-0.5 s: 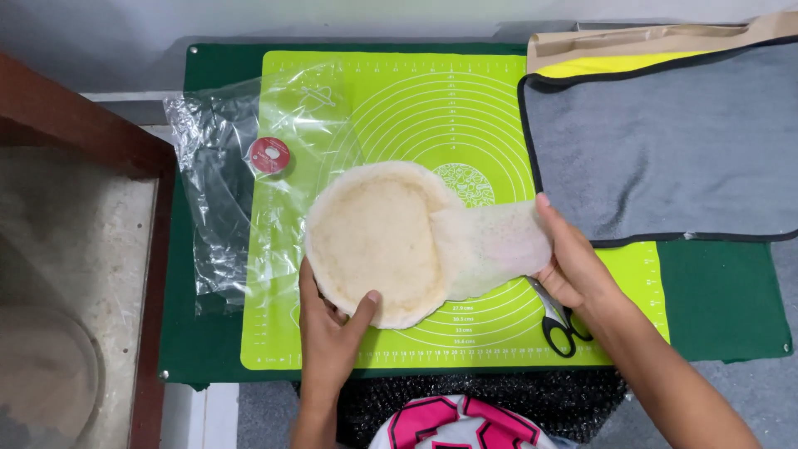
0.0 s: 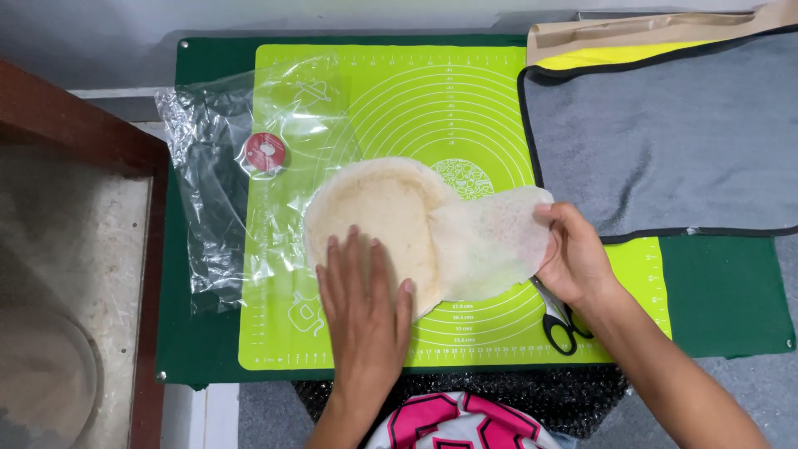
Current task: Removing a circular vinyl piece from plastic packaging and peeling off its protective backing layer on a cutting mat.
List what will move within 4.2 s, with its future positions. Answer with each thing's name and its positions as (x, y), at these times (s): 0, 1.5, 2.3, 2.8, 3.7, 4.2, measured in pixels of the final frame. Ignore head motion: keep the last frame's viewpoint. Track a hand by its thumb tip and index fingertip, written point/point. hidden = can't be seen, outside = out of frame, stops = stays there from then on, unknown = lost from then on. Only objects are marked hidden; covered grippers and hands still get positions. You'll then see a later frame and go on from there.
thin translucent round sheet: (491, 242) (598, 211) (460, 267) (499, 245) stops
left hand: (407, 284)/(378, 240) (416, 251)/(417, 220) (432, 263)/(437, 217) (379, 253)/(377, 228) (330, 265)/(292, 237) (306, 286)/(292, 245)
right hand: (541, 211)/(516, 203) (602, 196)/(610, 183) (487, 297)/(488, 238) (523, 210)/(518, 187) (412, 200)/(427, 174) (387, 200)/(370, 139)

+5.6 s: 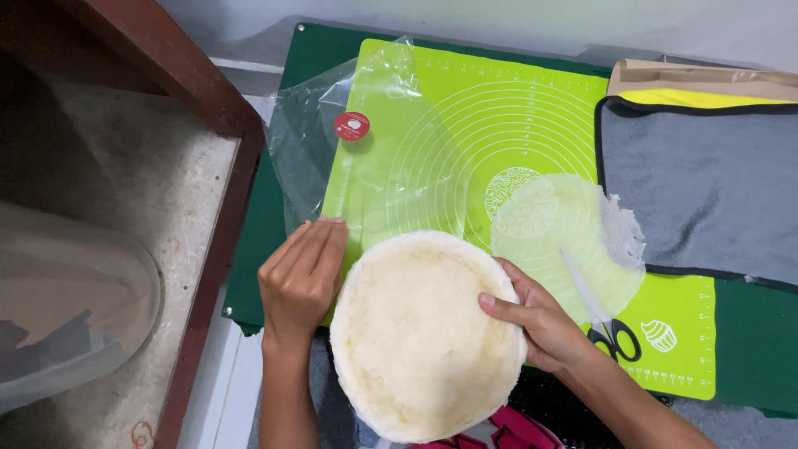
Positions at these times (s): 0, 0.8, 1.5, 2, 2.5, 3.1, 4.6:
stack of round cream-colored sheets: (428, 335) (439, 228) (430, 199) (430, 188) (433, 176) (422, 161) (395, 129)
clear plastic bag with red sticker: (368, 156) (382, 142) (386, 124) (388, 121) (389, 118) (367, 124) (371, 109)
left hand: (337, 232)/(344, 228) (392, 244)/(399, 235) (377, 245)/(355, 219) (353, 215)/(354, 212) (345, 197)/(354, 195) (449, 202)/(441, 155) (440, 198)/(446, 185)
right hand: (480, 300)/(471, 269) (491, 251)/(490, 224) (480, 229)/(482, 204) (475, 219)/(482, 194) (479, 206)/(486, 183) (469, 192)/(475, 169) (435, 164)/(429, 156)

